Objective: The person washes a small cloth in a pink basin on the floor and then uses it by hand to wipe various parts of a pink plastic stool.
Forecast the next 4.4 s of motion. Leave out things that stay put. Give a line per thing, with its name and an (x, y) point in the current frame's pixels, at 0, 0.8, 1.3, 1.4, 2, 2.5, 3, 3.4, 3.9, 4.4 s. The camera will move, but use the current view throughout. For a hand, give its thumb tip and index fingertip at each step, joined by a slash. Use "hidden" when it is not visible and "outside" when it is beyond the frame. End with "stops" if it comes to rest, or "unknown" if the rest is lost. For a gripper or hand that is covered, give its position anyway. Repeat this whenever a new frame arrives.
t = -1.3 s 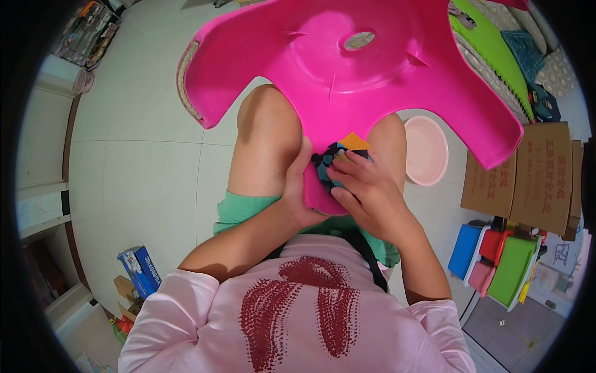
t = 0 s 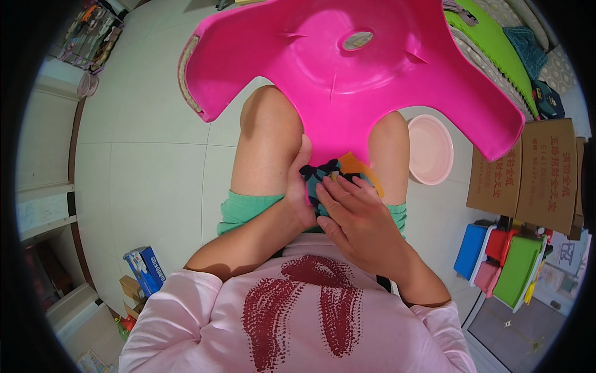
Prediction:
teal, black and orange cloth: (337, 181) (351, 177) (338, 185) (335, 187) (348, 156) (346, 169) (345, 156) (339, 174) (335, 152) (331, 158)
left hand: (306, 141)/(345, 145) (297, 137)/(353, 145) (296, 138)/(343, 150) (297, 136)/(347, 151) (317, 143)/(343, 149) (319, 171)/(328, 136) (320, 189)/(326, 135) (316, 199)/(326, 137) (325, 196)/(326, 135) (323, 196)/(323, 137)
right hand: (322, 221)/(321, 188) (350, 213)/(349, 191) (308, 231)/(317, 184) (306, 235)/(314, 184) (335, 186)/(339, 166) (334, 204)/(334, 181) (339, 186)/(339, 165) (335, 201)/(327, 177) (331, 177)/(325, 155) (328, 178)/(320, 160)

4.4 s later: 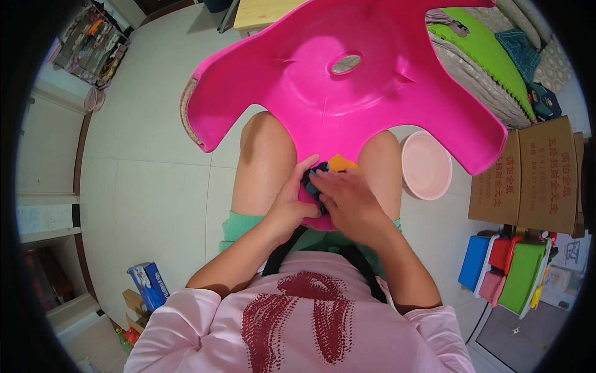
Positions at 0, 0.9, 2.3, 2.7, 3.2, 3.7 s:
teal, black and orange cloth: (327, 178) (336, 176) (329, 181) (330, 194) (338, 173) (330, 200)
left hand: (319, 214)/(320, 159) (319, 212)/(316, 153) (310, 197)/(299, 139) (310, 207)/(300, 156) (313, 204)/(316, 171) (310, 176)/(320, 169)
right hand: (324, 197)/(316, 181) (334, 196)/(328, 179) (323, 206)/(318, 185) (326, 223)/(323, 199) (337, 192)/(336, 177) (333, 225)/(328, 204)

